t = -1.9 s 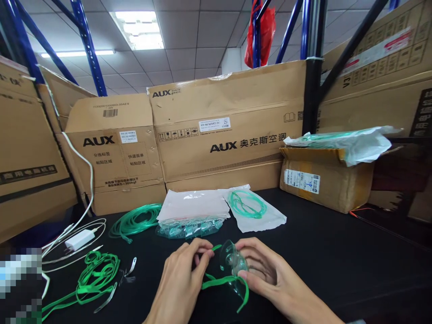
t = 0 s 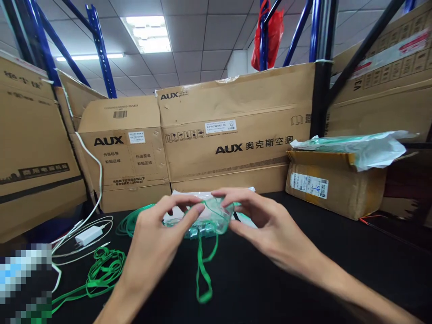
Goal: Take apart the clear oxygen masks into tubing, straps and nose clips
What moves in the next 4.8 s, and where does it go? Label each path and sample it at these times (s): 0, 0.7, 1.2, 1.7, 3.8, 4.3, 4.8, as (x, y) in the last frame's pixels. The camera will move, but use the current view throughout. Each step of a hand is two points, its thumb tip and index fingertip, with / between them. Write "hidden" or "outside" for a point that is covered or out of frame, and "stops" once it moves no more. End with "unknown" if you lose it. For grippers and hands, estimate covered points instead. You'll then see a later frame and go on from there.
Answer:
clear oxygen mask: (215, 214) (237, 288) (236, 288) (239, 289) hidden (218, 290) (229, 279)
green elastic strap: (203, 268) (205, 265) (203, 265) (205, 273) (215, 282) (198, 276) (201, 267)
left hand: (200, 208)/(200, 205) (215, 278)/(221, 285) (219, 280)/(223, 284) (216, 283)/(223, 281) unknown
right hand: (225, 221)/(221, 213) (229, 278)/(227, 286) (232, 276)/(231, 287) (234, 280)/(234, 290) (265, 258)/(261, 262) (244, 265)/(242, 248) (224, 286)/(223, 263)

